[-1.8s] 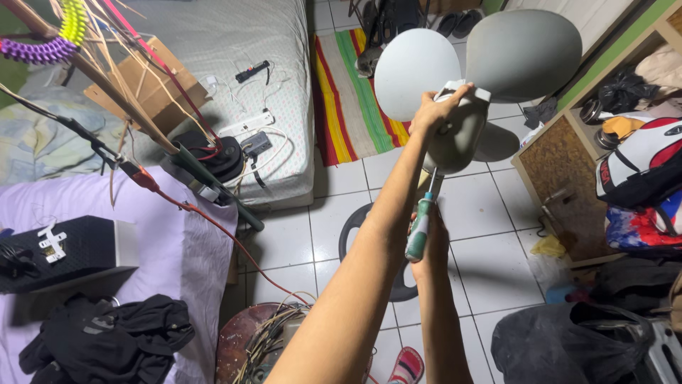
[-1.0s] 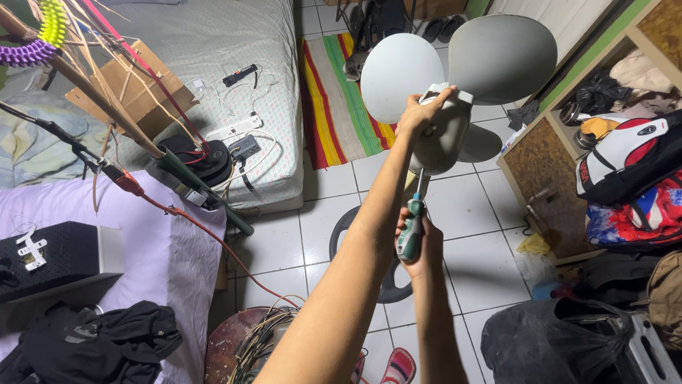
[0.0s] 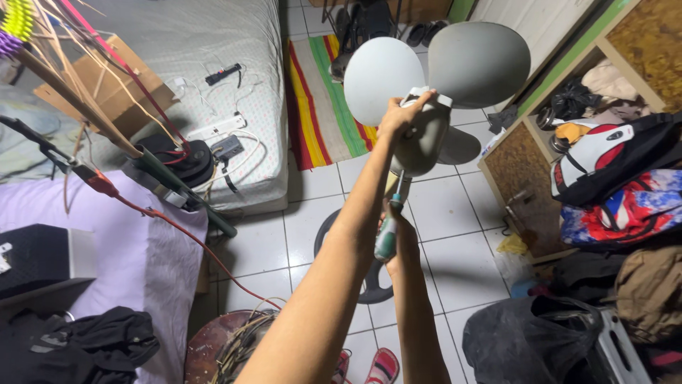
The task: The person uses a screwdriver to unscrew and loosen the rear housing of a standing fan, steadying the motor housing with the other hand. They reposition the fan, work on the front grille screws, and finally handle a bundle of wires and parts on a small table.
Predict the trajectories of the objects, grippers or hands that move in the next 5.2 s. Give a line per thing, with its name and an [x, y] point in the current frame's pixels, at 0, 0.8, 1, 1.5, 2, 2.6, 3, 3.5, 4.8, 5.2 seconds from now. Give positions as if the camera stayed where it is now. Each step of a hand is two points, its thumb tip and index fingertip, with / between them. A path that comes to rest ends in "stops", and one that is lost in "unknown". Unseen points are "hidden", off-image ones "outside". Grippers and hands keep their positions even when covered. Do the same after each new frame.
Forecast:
green-handled screwdriver: [391, 219] [388, 232] [390, 227] [395, 240] [386, 245] [371, 227] [351, 212] [345, 223] [293, 151] [292, 153]
standing fan with bare blades: [421, 135] [418, 135] [417, 132] [417, 132] [417, 132] [417, 132] [397, 142] [358, 146] [328, 129] [328, 124]
left hand: [435, 95]/[412, 100] [430, 82]/[410, 101] [400, 91]/[401, 115] [386, 179]/[400, 186] [377, 182]/[391, 184] [353, 168]/[366, 168] [346, 163]/[347, 151] [316, 172]/[326, 174] [290, 103]/[290, 102] [287, 95]/[293, 104]
right hand: [389, 202]/[384, 214] [392, 215]/[382, 224] [395, 213]/[388, 219] [392, 230]/[397, 231] [383, 236]/[385, 236] [435, 186]/[432, 188] [451, 127]/[405, 136] [398, 110]/[361, 118] [318, 164]/[339, 110] [323, 159]/[339, 100]

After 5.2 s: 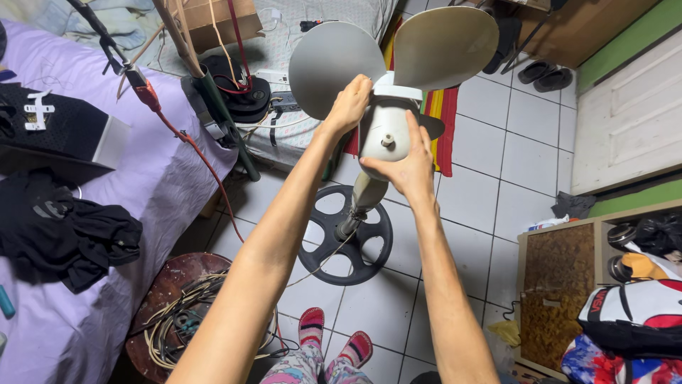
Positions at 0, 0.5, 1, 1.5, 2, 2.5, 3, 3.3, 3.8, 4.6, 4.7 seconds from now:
green-handled screwdriver: [341, 139] [334, 152] [330, 152] [333, 150] [341, 152] [328, 169] [332, 169] [335, 173] [335, 164] [374, 229] [376, 226]
left hand: [366, 81]/[366, 92] [358, 88]/[359, 97] [352, 85]/[354, 96] [356, 82]/[358, 91] [367, 80]/[368, 94] [348, 102]/[350, 106] [352, 100]/[354, 107] [352, 102]/[354, 109] [354, 91]/[355, 97] [374, 166]/[383, 163] [373, 164]/[384, 160]
right hand: [365, 164]/[412, 113] [350, 162]/[404, 114] [353, 160]/[399, 106] [356, 160]/[406, 104] [359, 163]/[430, 144] [361, 161]/[421, 137] [375, 160]/[414, 125] [379, 152]/[392, 135] [366, 160]/[389, 113] [374, 216]/[372, 211] [374, 209]/[376, 207]

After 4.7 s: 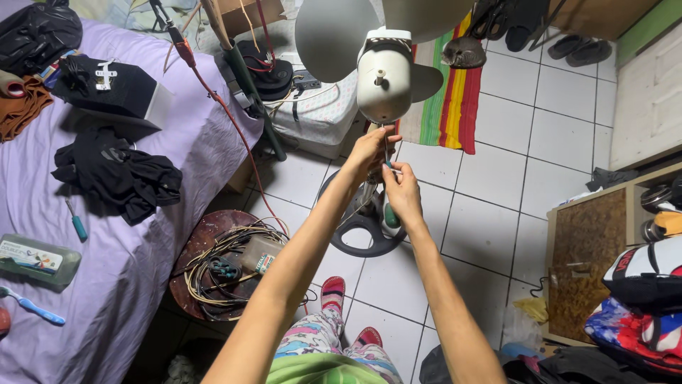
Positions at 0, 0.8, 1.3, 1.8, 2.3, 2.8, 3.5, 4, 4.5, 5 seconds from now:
green-handled screwdriver: [389, 187] [387, 168] [388, 160] [388, 157] [389, 153] [392, 153] [390, 148] [399, 146] [392, 152] [395, 151]
left hand: [385, 127]/[396, 125] [387, 124]/[395, 128] [390, 113]/[401, 121] [391, 113]/[399, 120] [395, 112]/[402, 121] [395, 121]/[400, 122] [395, 116]/[393, 125] [400, 111]/[401, 119] [396, 107]/[400, 117] [397, 105]/[404, 108]
right hand: [385, 168]/[389, 168] [384, 142]/[382, 150] [395, 159]/[381, 165] [398, 161]/[384, 164] [398, 160]/[387, 160] [404, 160]/[392, 160] [390, 157]/[396, 156] [396, 163]/[407, 159] [400, 154]/[390, 161] [406, 152]/[392, 157]

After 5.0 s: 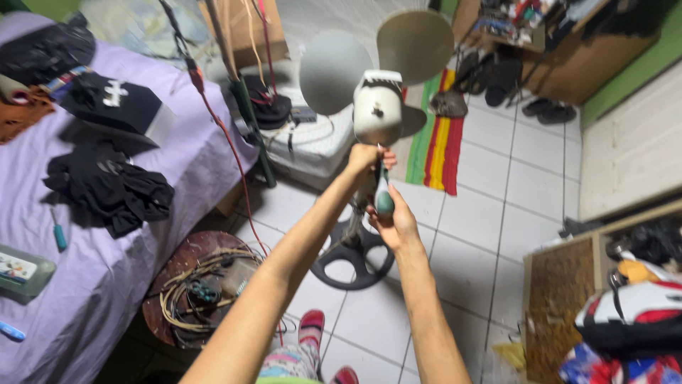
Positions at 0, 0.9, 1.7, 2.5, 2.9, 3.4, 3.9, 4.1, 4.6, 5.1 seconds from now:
left hand: [387, 145]/[392, 148] [390, 148]/[392, 152] [394, 151]/[385, 159] [387, 152]/[386, 157] [383, 159]/[384, 160] [383, 159]/[382, 153] [384, 135]/[365, 145] [391, 116]/[346, 116] [394, 119]/[355, 111] [383, 148]/[394, 161]
right hand: [392, 187]/[379, 191] [399, 196]/[381, 195] [394, 184]/[391, 186] [379, 188]/[391, 187] [386, 200]/[383, 196] [386, 201]/[388, 198] [389, 187]/[382, 187] [383, 181]/[381, 190] [395, 194]/[377, 193] [379, 189]/[393, 197]

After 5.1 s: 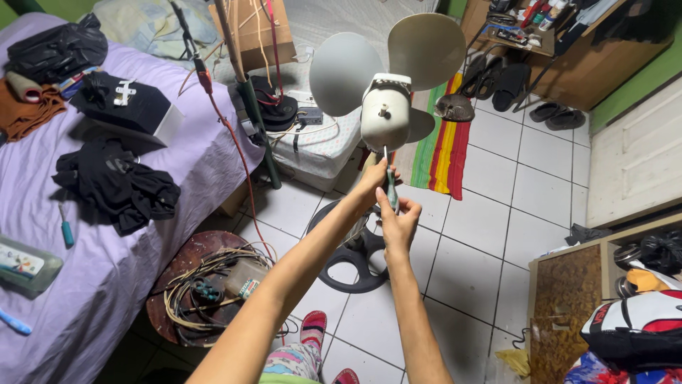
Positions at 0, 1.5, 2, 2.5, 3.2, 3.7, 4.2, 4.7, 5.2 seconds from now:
green-handled screwdriver: [390, 187] [392, 179] [390, 177] [390, 179] [396, 175] stops
left hand: [388, 150]/[399, 164] [396, 156]/[401, 157] [391, 153]/[400, 152] [397, 155]/[401, 157] [399, 148]/[405, 159] [399, 155]/[407, 158] [402, 160]/[410, 162] [407, 154]/[418, 154] [403, 155]/[413, 155]
right hand: [384, 192]/[398, 201] [395, 180]/[390, 193] [390, 181]/[380, 187] [405, 180]/[398, 190] [389, 186]/[402, 187] [393, 182]/[402, 184] [395, 178]/[392, 184] [399, 179]/[405, 181] [406, 180]/[400, 183]

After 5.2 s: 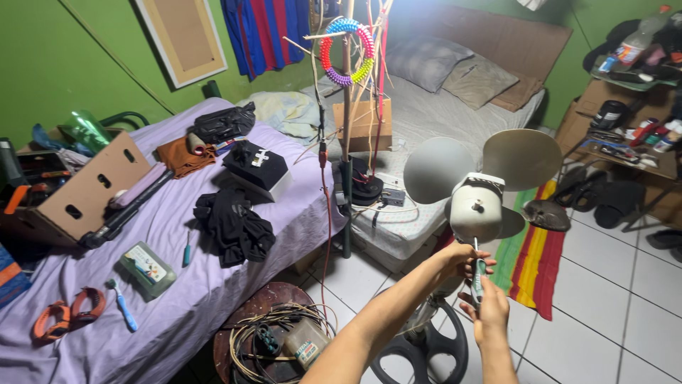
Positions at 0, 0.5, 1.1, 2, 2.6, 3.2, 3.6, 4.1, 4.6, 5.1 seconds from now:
green-handled screwdriver: [477, 275] [478, 274] [476, 271] [469, 284] [469, 289] [466, 303] outside outside outside outside
left hand: [485, 252]/[496, 254] [484, 252]/[494, 253] [480, 254]/[486, 255] [473, 251]/[477, 260] [477, 264]/[479, 269] [470, 253]/[474, 264] [397, 259]/[419, 275] [427, 326]/[449, 350] outside outside
right hand: [485, 279]/[478, 280] [483, 279]/[485, 286] [467, 280]/[491, 282] [475, 283]/[464, 283] [460, 296]/[457, 303] [462, 309]/[457, 316] outside outside outside outside

